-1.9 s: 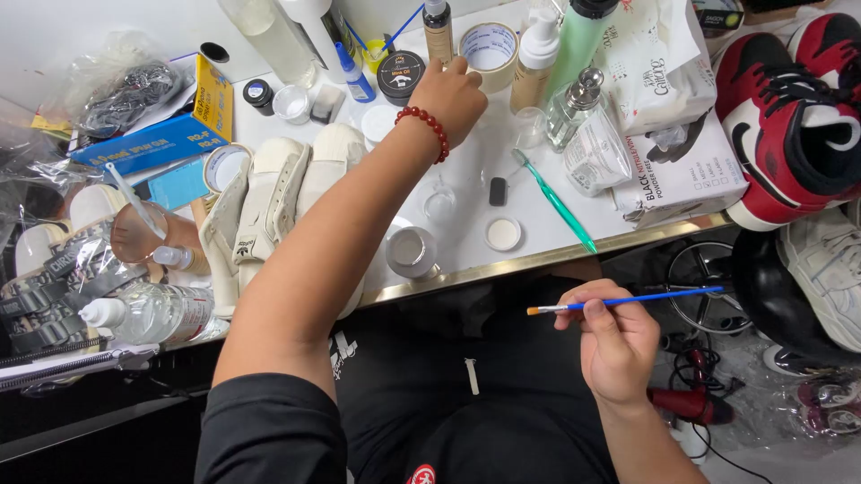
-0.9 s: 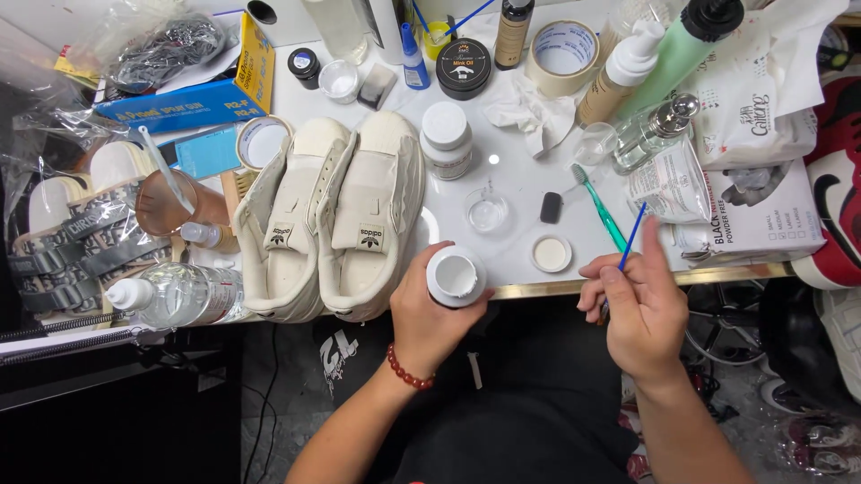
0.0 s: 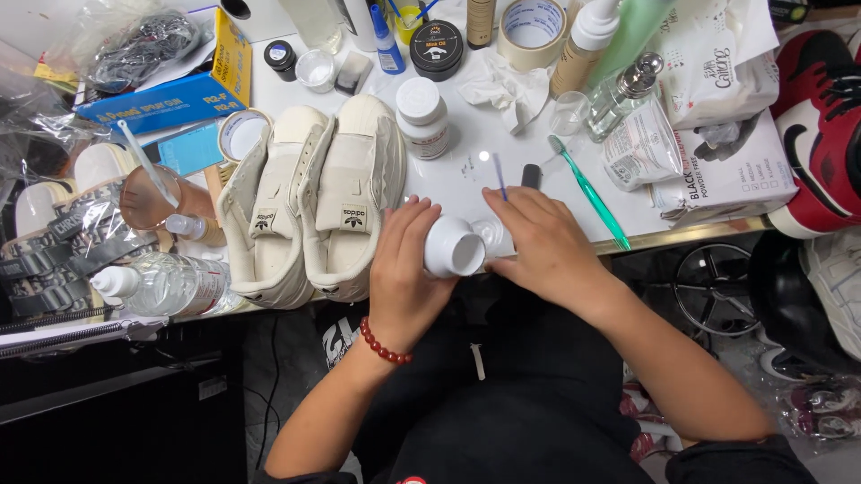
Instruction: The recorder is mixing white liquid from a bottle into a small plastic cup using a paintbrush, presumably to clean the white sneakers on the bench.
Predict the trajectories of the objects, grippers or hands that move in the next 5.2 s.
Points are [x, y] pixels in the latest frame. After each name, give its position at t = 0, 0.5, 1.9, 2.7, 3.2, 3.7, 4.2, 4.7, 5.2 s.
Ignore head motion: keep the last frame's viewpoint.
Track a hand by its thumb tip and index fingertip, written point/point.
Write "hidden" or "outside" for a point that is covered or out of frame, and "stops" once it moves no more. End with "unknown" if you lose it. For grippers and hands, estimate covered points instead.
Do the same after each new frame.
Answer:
blue paintbrush: [500, 181] [641, 271] [552, 228] [559, 236] [560, 241] [561, 242] [563, 226] [558, 238] [572, 239]
white plastic bottle: [449, 247] [469, 197] [468, 187] [459, 180] [459, 181] [459, 178] [462, 177] [459, 186] [465, 189]
left hand: [460, 263]/[435, 207] [447, 199]/[474, 166] [451, 185]/[483, 162] [450, 185]/[476, 171] [452, 186]/[477, 174] [454, 181]/[476, 168] [446, 178]/[463, 157] [448, 187]/[466, 164] [449, 190]/[468, 161]
right hand: [494, 260]/[486, 191] [637, 266]/[599, 246] [545, 220]/[535, 215] [554, 231]/[543, 225] [559, 237]/[547, 228] [567, 238]/[551, 232] [574, 223]/[558, 223] [567, 237]/[556, 231] [592, 234]/[575, 234]

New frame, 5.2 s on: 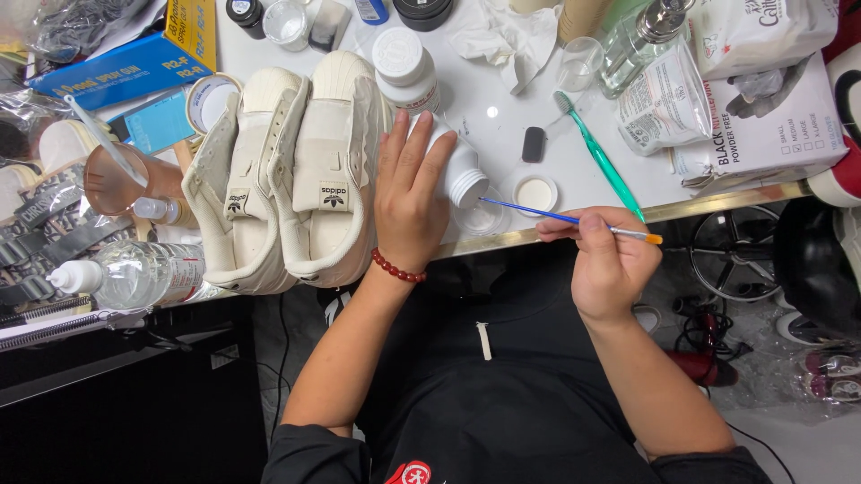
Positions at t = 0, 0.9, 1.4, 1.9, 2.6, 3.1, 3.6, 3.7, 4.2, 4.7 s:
blue paintbrush: [570, 221] [543, 221] [557, 222] [562, 217] [581, 218] [626, 234] [604, 229] [601, 230] [616, 232] [608, 227]
white plastic bottle: [449, 164] [458, 124] [489, 99] [482, 113] [482, 121] stops
white plastic bottle with red-printed label: [405, 70] [405, 70] [405, 70] [405, 70] [405, 70] [405, 70] [405, 70] [405, 70] [410, 64] [422, 105]
white bottle cap: [397, 52] [397, 52] [397, 52] [397, 52] [397, 52] [397, 52] [397, 52] [397, 52] [401, 42] [405, 81]
left hand: [434, 164]/[453, 132] [492, 150]/[441, 87] [505, 138]/[474, 74] [496, 152]/[459, 80] [503, 232]/[483, 165] [474, 239]/[448, 195] [481, 245]/[458, 189] [485, 248]/[454, 185] [421, 113]/outside [433, 106]/[413, 53]
right hand: [593, 215]/[574, 214] [546, 209]/[541, 219] [564, 215]/[557, 217] [566, 214]/[560, 212] [588, 214]/[579, 215] [656, 233]/[638, 231] [630, 226]/[613, 226] [623, 226]/[607, 227] [641, 231]/[625, 227] [622, 222]/[607, 221]

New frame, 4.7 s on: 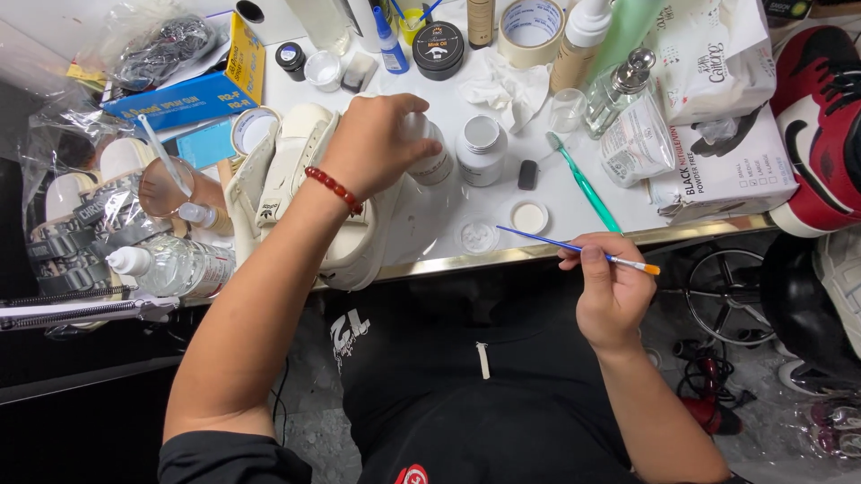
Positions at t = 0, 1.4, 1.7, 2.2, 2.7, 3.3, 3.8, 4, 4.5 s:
blue paintbrush: [579, 249] [503, 235] [503, 238] [511, 236] [511, 233] [518, 235] [499, 234] [490, 235] [500, 234]
white plastic bottle with red-printed label: [425, 148] [431, 214] stops
small clear plastic cup: [476, 235] [479, 249] stops
white bottle cap: [413, 128] [426, 205] stops
left hand: [434, 148]/[420, 108] [493, 266]/[459, 230] stops
right hand: [589, 244]/[578, 244] [490, 228]/[504, 229] [492, 234]/[504, 238] [501, 231]/[512, 233] [499, 230]/[511, 234] [506, 229]/[517, 233] [487, 232]/[500, 232] [474, 233]/[489, 234] [487, 233]/[497, 233]

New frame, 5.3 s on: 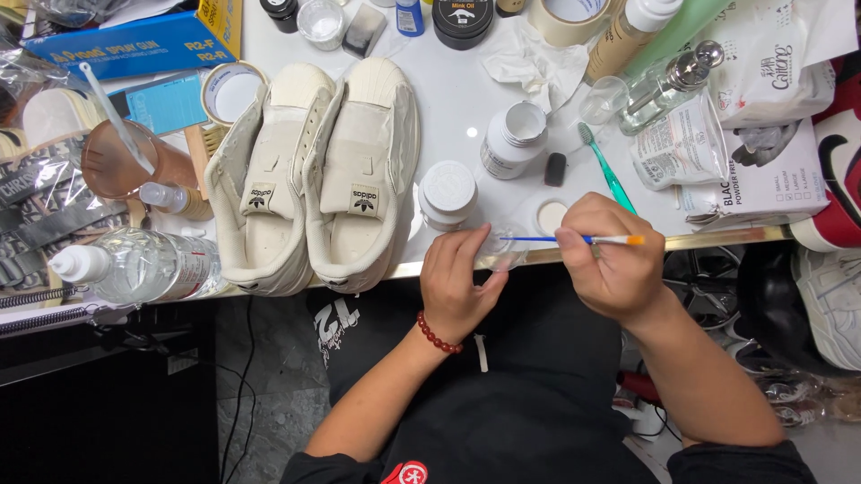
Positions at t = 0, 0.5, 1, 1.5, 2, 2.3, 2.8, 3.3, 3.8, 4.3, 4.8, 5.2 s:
blue paintbrush: [570, 239] [579, 249] [577, 243] [583, 253] [582, 254] [580, 257] [571, 237] [602, 239] [622, 234] [536, 164] [473, 258] [524, 351]
white plastic bottle with red-printed label: [448, 196] [448, 196] [448, 196] [448, 196] [448, 196] [448, 196] [448, 196] [448, 196] [448, 196] [446, 197] [469, 261] [502, 349]
small clear plastic cup: [500, 249] [496, 245] [494, 235] [490, 239] [494, 236] [505, 245] [508, 241] [510, 246] [513, 228] stops
white bottle cap: [448, 186] [448, 186] [448, 186] [448, 186] [448, 186] [448, 186] [448, 186] [448, 186] [448, 186] [445, 184] [475, 251] [517, 353]
left hand: [502, 263]/[486, 225] [502, 260]/[488, 222] [502, 257]/[488, 222] [495, 251]/[481, 222] [497, 254]/[489, 220] [503, 261]/[492, 218] [509, 262]/[492, 213] [513, 267]/[486, 215] [495, 259]/[479, 224] [485, 228]/[410, 181] [501, 262]/[463, 209] [518, 362]/[515, 299]
right hand: [561, 224]/[567, 230] [570, 235]/[577, 240] [567, 229]/[575, 234] [572, 240]/[581, 244] [569, 245]/[580, 244] [569, 246]/[579, 247] [564, 225]/[573, 231] [596, 224]/[603, 231] [625, 222]/[622, 223] [506, 166]/[509, 160] [488, 287]/[457, 230] [534, 381]/[484, 336]

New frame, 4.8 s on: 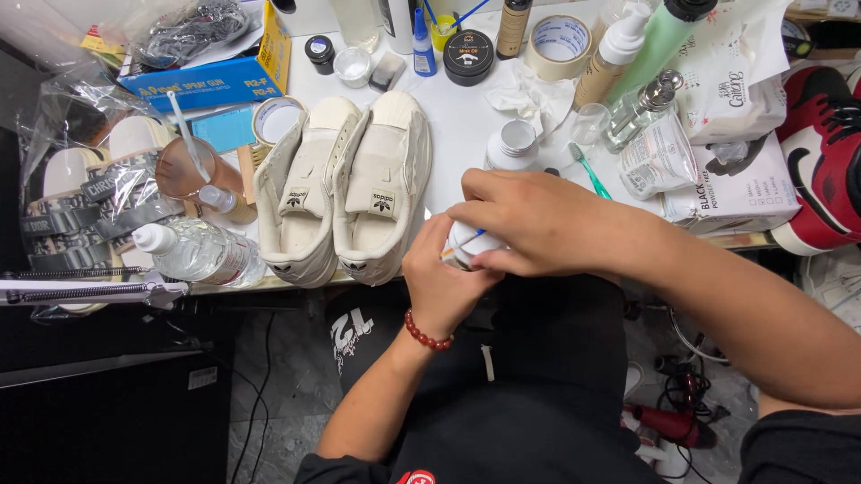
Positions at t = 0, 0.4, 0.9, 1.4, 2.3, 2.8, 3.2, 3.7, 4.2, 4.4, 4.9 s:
blue paintbrush: [468, 242] [510, 314] [546, 353] [558, 363] [580, 350] [643, 248] [626, 228] [681, 294] [619, 262] [602, 255] [575, 234]
white plastic bottle with red-printed label: [465, 247] [491, 318] [503, 384] [488, 375] [511, 350] [479, 326] [458, 290] [480, 219] [477, 209] [474, 205] [467, 205]
white bottle cap: [471, 238] [501, 312] [512, 375] [506, 370] [526, 346] [618, 240] [592, 213] stops
left hand: [496, 253]/[461, 206] [511, 340]/[507, 283] [518, 412]/[531, 361] [493, 408]/[516, 354] [520, 379]/[527, 321] [501, 358]/[498, 295] [482, 305]/[459, 246] [486, 234]/[513, 186] [481, 218]/[508, 171] [477, 214]/[506, 169] [472, 215]/[501, 168]
right hand: [482, 268]/[454, 218] [520, 343]/[474, 300] [499, 388]/[542, 368] [517, 411]/[500, 345] [536, 381]/[522, 326] [603, 271]/[618, 223] [590, 240]/[618, 199] [713, 288]/[670, 290] [622, 263]/[617, 258] [599, 256]/[602, 250] [570, 233]/[571, 232]

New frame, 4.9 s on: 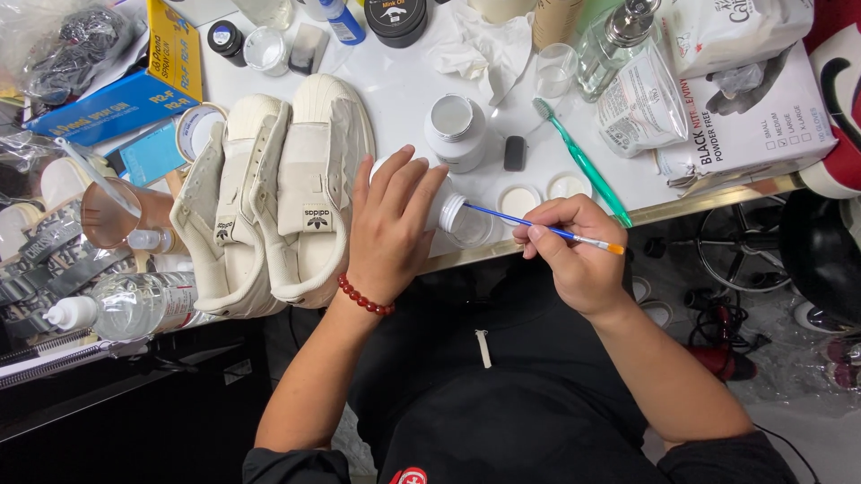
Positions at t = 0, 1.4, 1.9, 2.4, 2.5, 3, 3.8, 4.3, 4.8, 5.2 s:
blue paintbrush: [542, 227] [553, 242] [548, 244] [555, 249] [555, 250] [548, 253] [554, 262] [533, 266] [523, 235] [515, 237]
white plastic bottle with red-printed label: [425, 202] [426, 206] [430, 207] [428, 207] [429, 208] [430, 210] [433, 210] [434, 207] [406, 185] [407, 191]
left hand: [426, 217]/[442, 166] [432, 224]/[435, 171] [432, 227]/[439, 175] [430, 226]/[435, 173] [432, 226]/[435, 173] [436, 227]/[431, 173] [433, 226]/[436, 174] [435, 229]/[427, 170] [444, 200]/[355, 148] [486, 255]/[434, 205]
right hand: [535, 227]/[538, 226] [554, 238]/[558, 241] [544, 241]/[546, 246] [551, 244]/[557, 249] [552, 245]/[557, 250] [538, 245]/[544, 251] [544, 249]/[554, 254] [519, 253]/[530, 258] [511, 231]/[523, 232] [501, 235]/[512, 234]

